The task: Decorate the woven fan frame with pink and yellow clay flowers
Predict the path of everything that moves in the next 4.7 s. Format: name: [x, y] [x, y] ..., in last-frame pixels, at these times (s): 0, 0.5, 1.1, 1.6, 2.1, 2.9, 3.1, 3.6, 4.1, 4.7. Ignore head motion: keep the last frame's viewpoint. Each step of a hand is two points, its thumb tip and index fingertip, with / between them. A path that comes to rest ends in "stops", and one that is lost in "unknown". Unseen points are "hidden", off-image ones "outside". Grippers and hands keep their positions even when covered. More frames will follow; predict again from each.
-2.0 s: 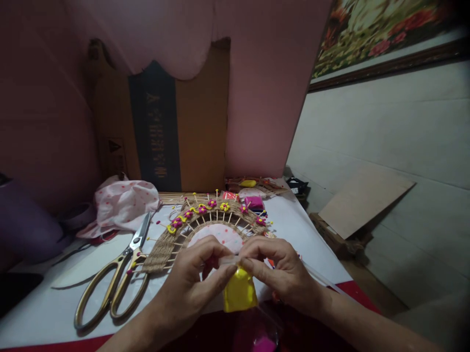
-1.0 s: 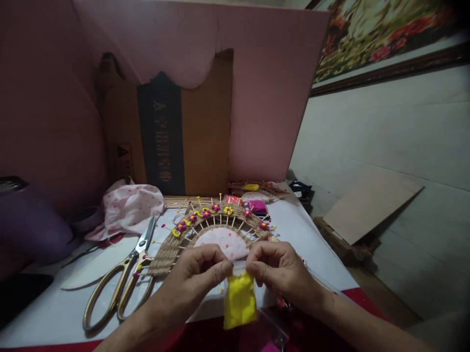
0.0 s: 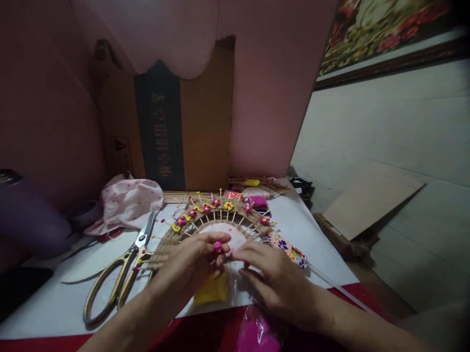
lump of pink clay: [218, 247] [239, 265] [240, 266] [241, 268] [237, 268] [231, 268] [232, 267] [225, 266] [213, 277] hidden
left hand: [225, 246]/[229, 240] [240, 259]/[238, 260] [243, 269]/[236, 271] [243, 265]/[234, 269] [249, 270]/[234, 270] [246, 266]/[234, 262] [246, 265]/[235, 264] [246, 267]/[234, 263] [229, 252]/[230, 248] [228, 249]/[227, 246]
right hand: [245, 272]/[231, 268] [242, 277]/[240, 267] [244, 278]/[239, 281] [240, 275]/[239, 273] [242, 275]/[241, 281] [242, 276]/[238, 276] [242, 276]/[237, 275] [245, 273]/[238, 278] [247, 264]/[246, 270] [246, 259]/[247, 254]

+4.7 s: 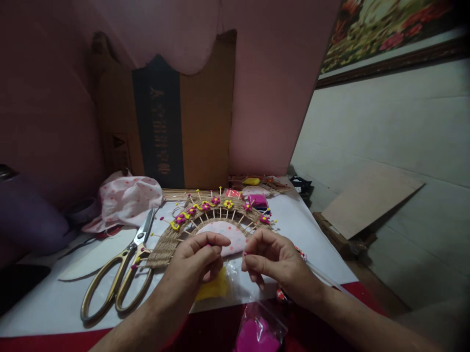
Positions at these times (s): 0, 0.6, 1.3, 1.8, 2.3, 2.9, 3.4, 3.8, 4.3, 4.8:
left hand: [227, 248]/[227, 245] [224, 236]/[228, 243] [233, 248]/[227, 250] [231, 245]/[227, 252] unknown
right hand: [246, 258]/[247, 253] [247, 247]/[245, 246] [272, 202]/[273, 207] [267, 208]/[266, 208] [265, 211]/[264, 213] [272, 210]/[267, 211] [270, 213]/[265, 214] [267, 211]/[268, 215] [271, 211]/[265, 213] [278, 214]/[261, 211]

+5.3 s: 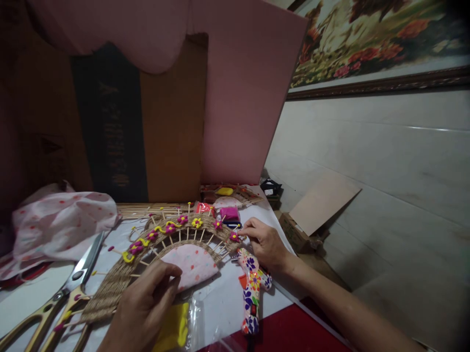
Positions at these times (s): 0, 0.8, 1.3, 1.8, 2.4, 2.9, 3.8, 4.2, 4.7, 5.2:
left hand: [181, 280]/[179, 280] [180, 281]/[180, 281] [180, 281]/[181, 282] [179, 281]/[180, 284] [179, 280]/[180, 284] [180, 280]/[181, 285] [180, 279]/[180, 284] [180, 281]/[180, 284] [176, 276]/[180, 262] [182, 282]/[179, 313]
right hand: [254, 237]/[235, 235] [241, 231]/[238, 235] [236, 230]/[237, 234] [239, 229]/[238, 235] [245, 232]/[234, 234] [250, 234]/[238, 237] [250, 234]/[236, 235] [250, 239]/[234, 239] [251, 219]/[243, 213] [185, 308]/[174, 301]

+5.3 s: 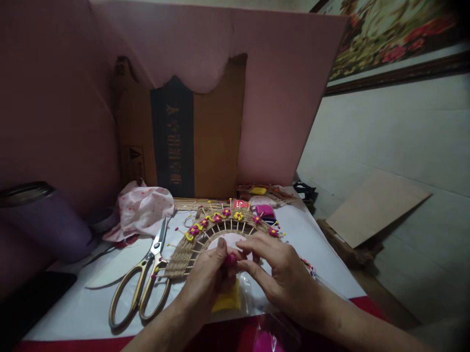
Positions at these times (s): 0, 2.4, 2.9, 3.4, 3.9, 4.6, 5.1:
lump of pink clay: [231, 260] hidden hidden [241, 263] [236, 257] stops
floral-patterned glue gun: [309, 270] [309, 270] [309, 270] [309, 270] [309, 270] [309, 270] [298, 267]
woven fan frame with clay flowers: [223, 236] [223, 236] [223, 236] [223, 236] [221, 233] [220, 226] [224, 226]

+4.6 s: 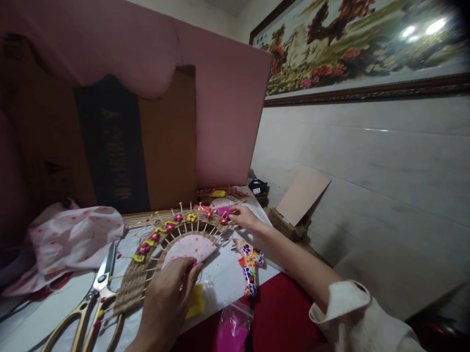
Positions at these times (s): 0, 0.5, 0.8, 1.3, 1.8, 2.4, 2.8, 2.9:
floral-patterned glue gun: [250, 260] [250, 259] [251, 260] [258, 259] [260, 260] [260, 261] [258, 257] [258, 258]
right hand: [229, 216]/[227, 213] [260, 265]/[247, 242] [260, 265]/[250, 238] [269, 264]/[265, 236] [272, 267]/[266, 239] [275, 260]/[266, 240] [249, 266]/[266, 241] [254, 267]/[263, 243]

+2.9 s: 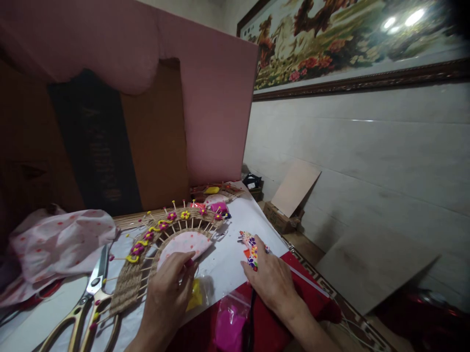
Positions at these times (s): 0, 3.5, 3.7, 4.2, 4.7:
floral-patterned glue gun: [252, 249] hidden hidden hidden [271, 247]

